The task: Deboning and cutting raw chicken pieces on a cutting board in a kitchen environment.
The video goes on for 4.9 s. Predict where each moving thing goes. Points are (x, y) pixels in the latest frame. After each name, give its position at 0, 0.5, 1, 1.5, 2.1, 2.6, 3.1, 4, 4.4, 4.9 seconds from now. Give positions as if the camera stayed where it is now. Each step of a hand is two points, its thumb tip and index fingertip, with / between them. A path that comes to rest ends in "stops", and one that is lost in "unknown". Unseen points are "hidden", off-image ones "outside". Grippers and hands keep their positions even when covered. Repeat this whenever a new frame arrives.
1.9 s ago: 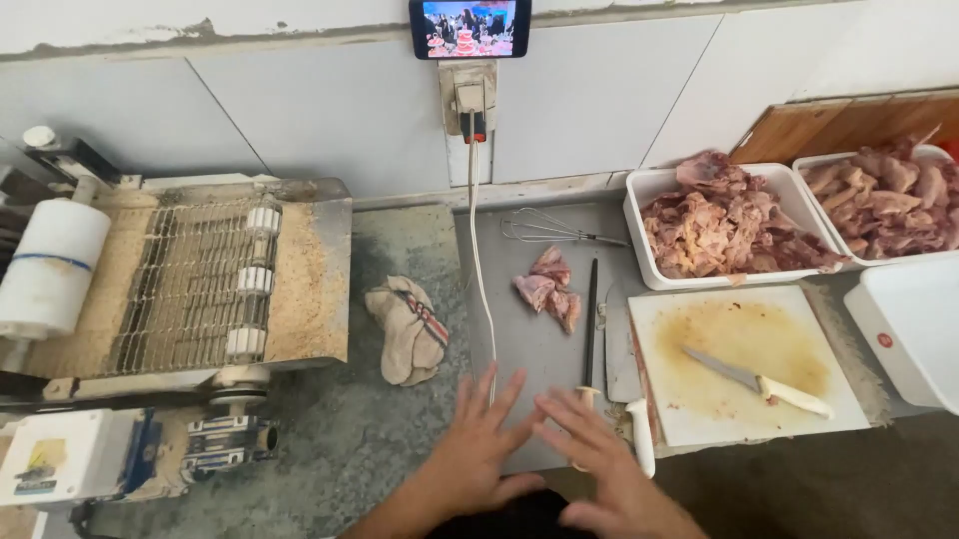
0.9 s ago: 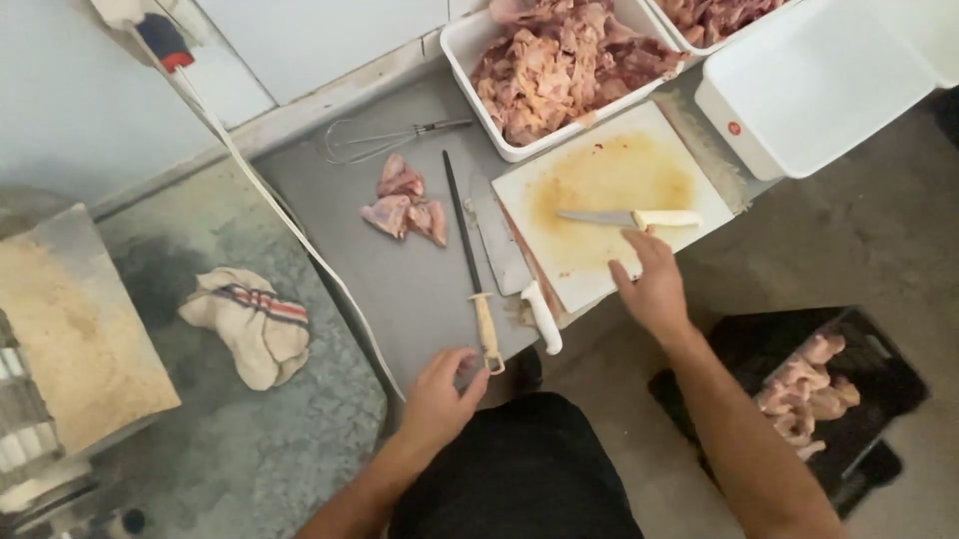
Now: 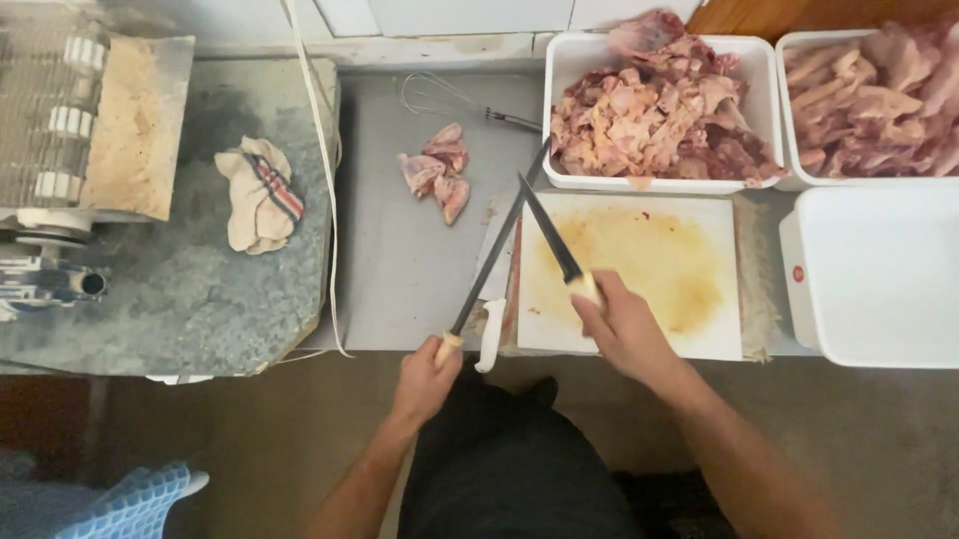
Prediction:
boning knife with cream handle: (572, 273) (598, 265) (528, 394) (637, 299) (542, 382) (617, 333) (672, 252) (704, 390) (666, 383) (693, 399)
honing steel with cream handle: (485, 273) (538, 273) (514, 226) (556, 261) (527, 233) (540, 273) (566, 281) (434, 267) (443, 262) (443, 262)
left hand: (459, 356)/(451, 358) (459, 357)/(444, 358) (444, 296)/(429, 291) (461, 324)/(447, 323) (449, 301)/(434, 298) (455, 338)/(441, 332) (470, 345)/(456, 336) (416, 319)/(404, 299) (608, 369)/(614, 359) (651, 366)/(648, 364)
right hand: (568, 299)/(575, 286) (591, 293)/(623, 269) (538, 410)/(554, 425) (633, 322)/(654, 326) (551, 410)/(554, 419) (617, 356)/(631, 361) (675, 278)/(653, 296) (697, 401)/(693, 416) (653, 393)/(657, 416) (685, 410)/(675, 435)

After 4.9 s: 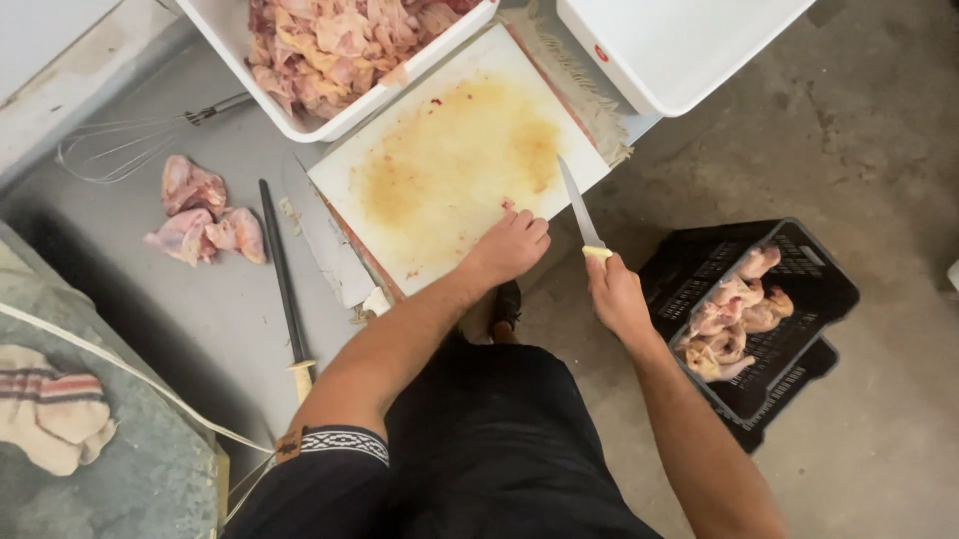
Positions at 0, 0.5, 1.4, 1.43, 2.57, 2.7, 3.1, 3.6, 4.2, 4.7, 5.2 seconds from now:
boning knife with cream handle: (592, 241) (520, 286) (513, 166) (516, 161) (472, 135) (490, 171) (450, 151) (512, 176) (502, 289) (447, 303) (410, 48)
left hand: (541, 239)/(538, 239) (458, 226)/(450, 233) (437, 239)/(434, 246) (437, 240)/(433, 247) (420, 249)/(417, 254) (419, 251)/(416, 256) (411, 251)/(410, 255) (412, 246)/(413, 244) (422, 245)/(417, 223) (394, 227)/(380, 196) (306, 36)/(284, 26)
right hand: (591, 258)/(598, 282) (521, 305)/(541, 317) (530, 177)/(552, 164) (532, 167)/(554, 154) (495, 148)/(498, 122) (509, 173)/(508, 148) (468, 156)/(468, 128) (533, 179)/(539, 153) (504, 306)/(521, 305) (438, 310)/(449, 323) (447, 84)/(429, 41)

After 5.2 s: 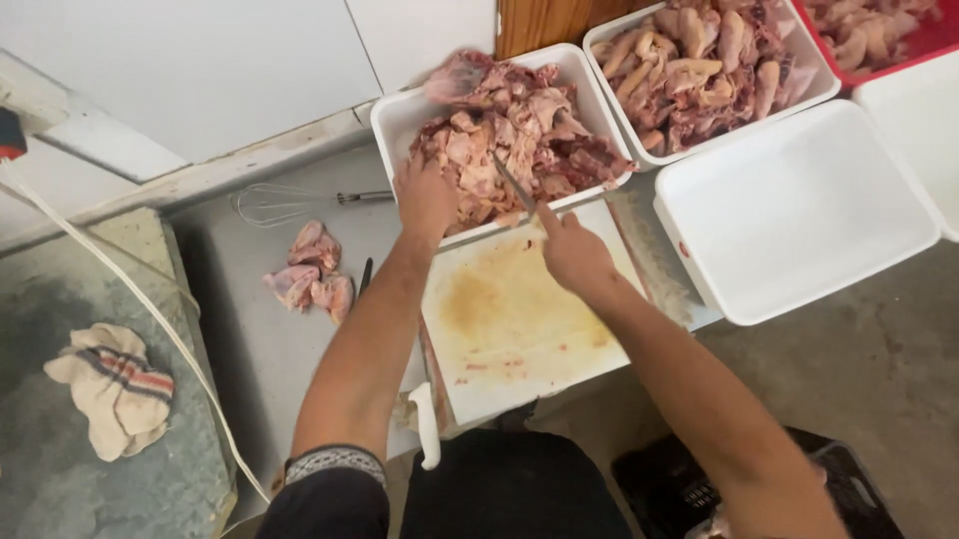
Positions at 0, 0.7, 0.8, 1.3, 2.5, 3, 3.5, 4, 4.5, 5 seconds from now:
boning knife with cream handle: (530, 207) (617, 334) (615, 360) (596, 378) hidden hidden hidden (610, 284) stops
raw chicken with legs: hidden hidden hidden hidden outside outside outside outside (734, 457) (552, 290)
left hand: (451, 170)/(438, 159) (382, 295)/(379, 294) (392, 277)/(398, 272) (462, 316)/(462, 305) outside/(675, 534) (671, 538)/(660, 533) outside outside/(794, 531) (642, 392)/(630, 413) (526, 351)/(503, 335)
right hand: (551, 241)/(547, 206) (623, 369)/(625, 337) (618, 398)/(618, 370) (596, 426)/(610, 389) outside outside outside outside (895, 435)/(853, 467) (596, 329)/(611, 309)

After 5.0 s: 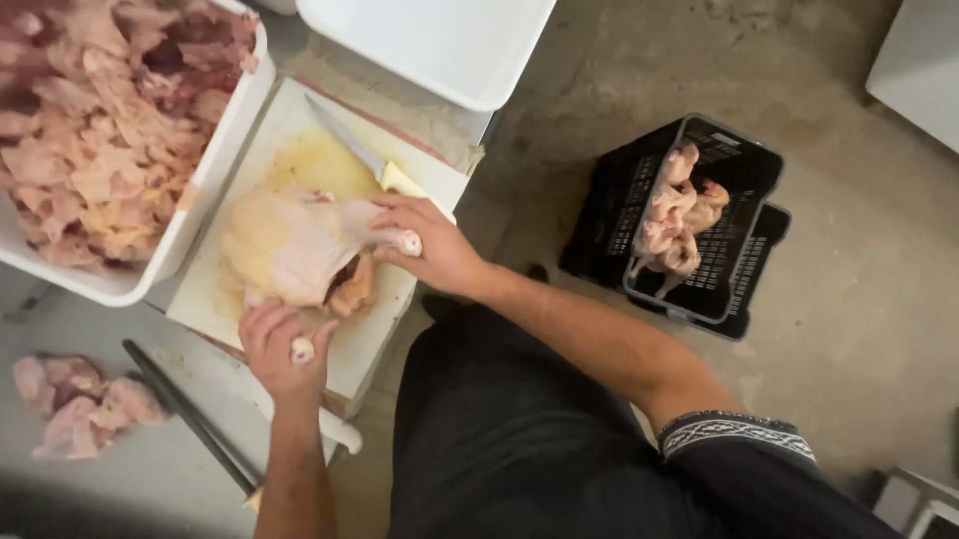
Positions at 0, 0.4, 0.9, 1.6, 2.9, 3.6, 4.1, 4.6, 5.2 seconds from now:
boning knife with cream handle: (381, 169) (385, 180) (462, 184) (300, 316) (289, 244) (377, 147) (377, 255) (447, 210) (476, 260)
raw chicken with legs: (300, 252) (297, 249) (269, 278) (249, 304) (283, 271) (283, 291) (281, 307) (267, 305) (285, 272)
left hand: (339, 321)/(304, 327) (310, 302)/(268, 297) (325, 327)/(293, 330) (302, 368)/(298, 369) (349, 287)/(264, 244) (259, 310)/(244, 250) (272, 296)/(267, 246) (272, 344)/(243, 338) (330, 283)/(338, 281)
right hand: (371, 254)/(370, 221) (387, 207)/(381, 166) (466, 234)/(457, 181) (354, 336)/(296, 331) (288, 294)/(261, 247) (423, 131)/(371, 134) (408, 249)/(392, 245) (465, 216)/(473, 207) (483, 286)/(488, 264)

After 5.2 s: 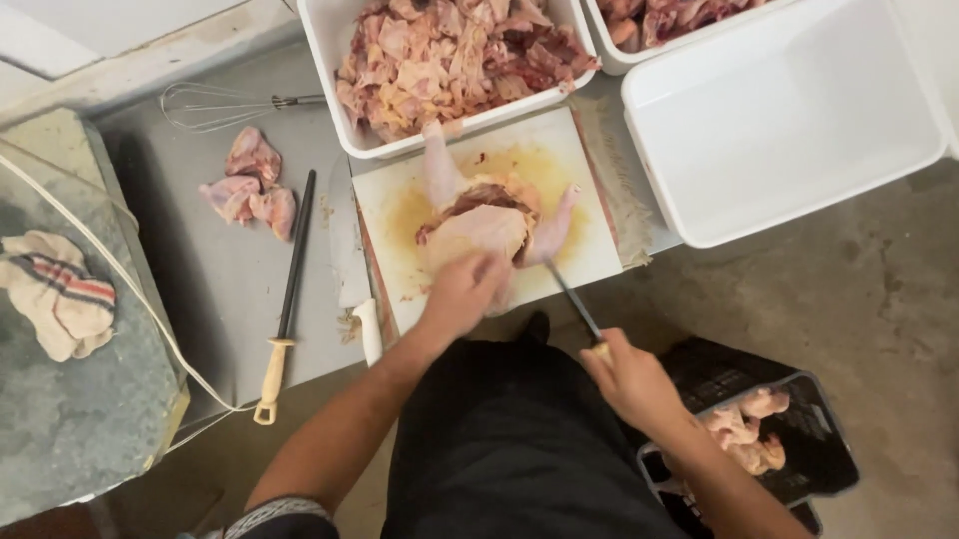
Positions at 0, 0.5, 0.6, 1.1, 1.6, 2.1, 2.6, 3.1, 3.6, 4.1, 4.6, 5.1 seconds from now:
boning knife with cream handle: (595, 335) (553, 307) (539, 310) (519, 276) (646, 267) (566, 203) (566, 203) (566, 203) (570, 200) (608, 242) (590, 246) (511, 287)
raw chicken with legs: (482, 229) (495, 222) (491, 219) (482, 221) (486, 232) (481, 223) (453, 240) (447, 242) (458, 239) (492, 213) (491, 211) (446, 154)
left hand: (505, 263)/(503, 264) (505, 221)/(498, 227) (498, 218)/(492, 227) (496, 234)/(485, 239) (475, 260)/(486, 228) (483, 229)/(451, 194) (379, 209)/(387, 212) (437, 299)/(438, 279) (443, 253)/(441, 254) (490, 190)/(507, 149) (497, 177)/(513, 153) (413, 148)/(411, 155)
right hand: (586, 358)/(601, 346) (543, 324)/(557, 323) (533, 326)/(546, 325) (519, 287)/(533, 287) (632, 289)/(653, 270) (507, 226)/(528, 204) (479, 255)/(473, 231) (466, 282)/(475, 245) (591, 233)/(585, 193) (635, 266)/(616, 233) (618, 255)/(591, 236) (542, 288)/(518, 274)

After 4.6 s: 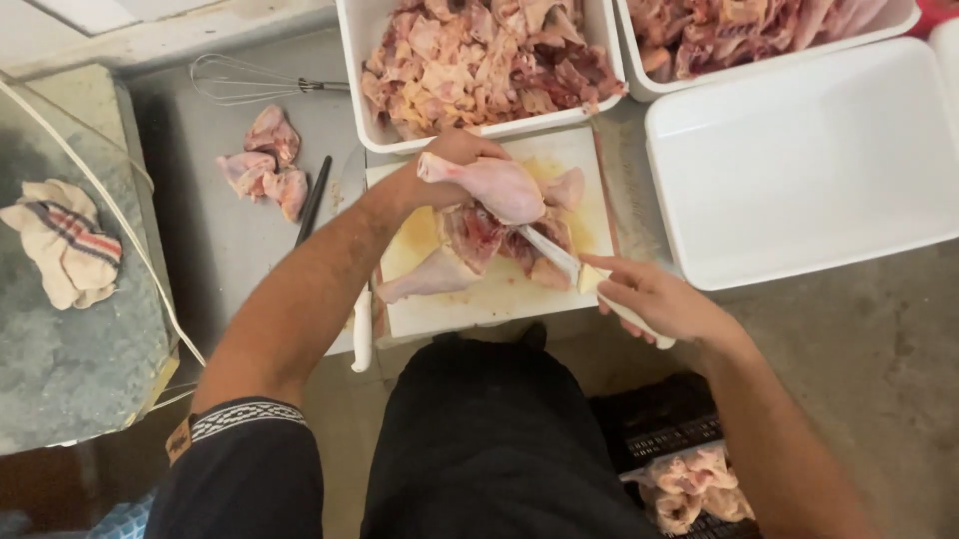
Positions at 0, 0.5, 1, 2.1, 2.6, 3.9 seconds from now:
boning knife with cream handle: (578, 273) (497, 303) (522, 310) (450, 270) (446, 264) (482, 261)
raw chicken with legs: (487, 225) (451, 163) (435, 219) (425, 235) (414, 235) (437, 228)
left hand: (495, 192)/(515, 170) (419, 154)/(417, 160) (441, 266)/(403, 251) (417, 269)/(401, 249) (401, 262)/(395, 250) (423, 262)/(408, 246)
right hand: (604, 285)/(581, 262) (527, 308)/(506, 291) (531, 334)/(535, 317) (452, 290)/(478, 288) (447, 286)/(474, 281) (480, 275)/(502, 266)

